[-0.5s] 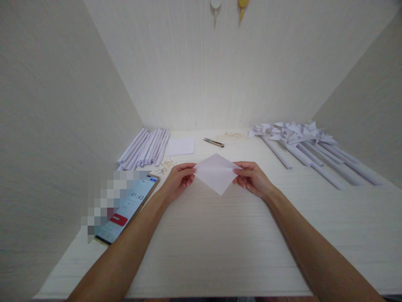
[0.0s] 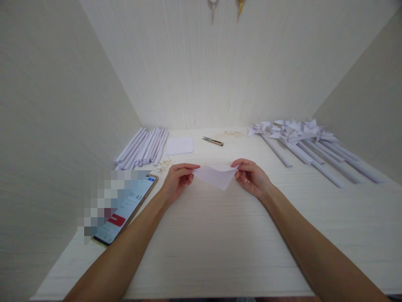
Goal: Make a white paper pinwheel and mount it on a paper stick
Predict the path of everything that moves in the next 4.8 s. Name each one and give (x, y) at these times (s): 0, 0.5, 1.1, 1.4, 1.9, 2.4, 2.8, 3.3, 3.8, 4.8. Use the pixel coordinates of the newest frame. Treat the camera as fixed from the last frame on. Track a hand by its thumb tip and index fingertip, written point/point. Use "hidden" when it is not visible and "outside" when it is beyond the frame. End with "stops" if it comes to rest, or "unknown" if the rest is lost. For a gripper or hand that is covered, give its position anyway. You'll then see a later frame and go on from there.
white square paper sheet: (217, 176) (217, 168) (218, 162) (222, 160) (221, 170) (214, 176) (212, 176) (214, 171) (214, 169) (195, 167)
left hand: (194, 171)/(199, 168) (192, 170)/(194, 166) (200, 173)/(201, 168) (207, 178)/(211, 173) (214, 177)/(218, 185) (214, 174)/(219, 183) (201, 162)/(218, 183) (213, 168)/(217, 184) (218, 175)/(218, 183) (209, 173)/(208, 169)
right hand: (236, 169)/(233, 166) (231, 177)/(228, 157) (232, 164)/(225, 165) (233, 158)/(231, 162) (229, 160)/(231, 166) (218, 167)/(220, 173) (217, 168)/(220, 172) (227, 160)/(223, 162) (235, 159)/(230, 159) (200, 192)/(213, 178)

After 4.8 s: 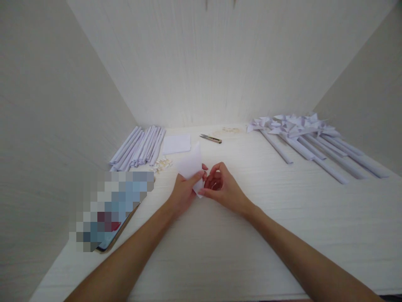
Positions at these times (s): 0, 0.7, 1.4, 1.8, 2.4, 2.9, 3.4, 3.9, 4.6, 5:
white square paper sheet: (192, 166) (189, 159) (197, 169) (199, 171) (203, 174) (204, 174) (207, 176) (209, 176) stops
left hand: (206, 172)/(206, 168) (199, 165)/(203, 159) (195, 164)/(199, 160) (186, 160)/(189, 157) (199, 170)/(193, 159) (199, 172)/(192, 160) (208, 181)/(200, 170) (212, 182)/(204, 173) (204, 168)/(209, 163) (203, 169)/(209, 163)
right hand: (198, 192)/(210, 177) (202, 187)/(196, 172) (215, 175)/(204, 172) (216, 171)/(212, 167) (217, 165)/(214, 165) (213, 168)/(212, 163) (220, 161)/(217, 165) (218, 161)/(218, 167) (220, 159)/(220, 165) (230, 157)/(222, 161)

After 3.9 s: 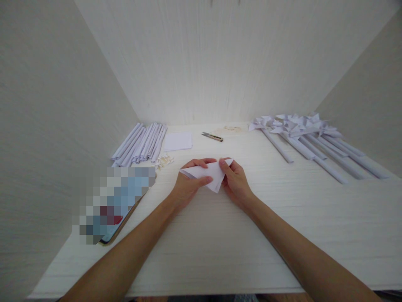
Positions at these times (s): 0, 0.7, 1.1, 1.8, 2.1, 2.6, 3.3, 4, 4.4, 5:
white square paper sheet: (210, 173) (211, 173) (212, 172) (214, 171) (215, 170) (215, 170) (216, 171) (216, 170) (214, 170) (203, 168)
left hand: (213, 179)/(205, 169) (205, 165)/(211, 161) (205, 166)/(210, 160) (207, 168)/(209, 161) (209, 169)/(210, 162) (210, 170)/(210, 162) (210, 171)/(211, 163) (210, 170)/(210, 162) (208, 169)/(210, 162) (184, 155)/(194, 155)
right hand: (219, 159)/(219, 164) (222, 157)/(221, 162) (231, 154)/(223, 159) (233, 154)/(230, 155) (235, 154)/(233, 155) (234, 154)/(234, 155) (236, 154)/(236, 157) (235, 152)/(234, 159) (232, 151)/(226, 156) (223, 159)/(217, 158)

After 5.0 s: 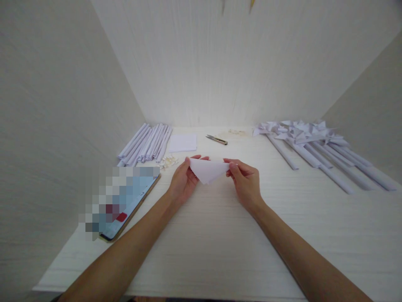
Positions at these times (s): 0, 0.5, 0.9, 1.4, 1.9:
white square paper sheet: (208, 170) (197, 170) stops
left hand: (189, 157)/(199, 157) (181, 155)/(186, 154) (181, 155)/(184, 152) stops
right hand: (228, 163)/(223, 161) (215, 178)/(209, 173) (215, 181)/(206, 176) (215, 186)/(203, 184) (214, 185)/(204, 184)

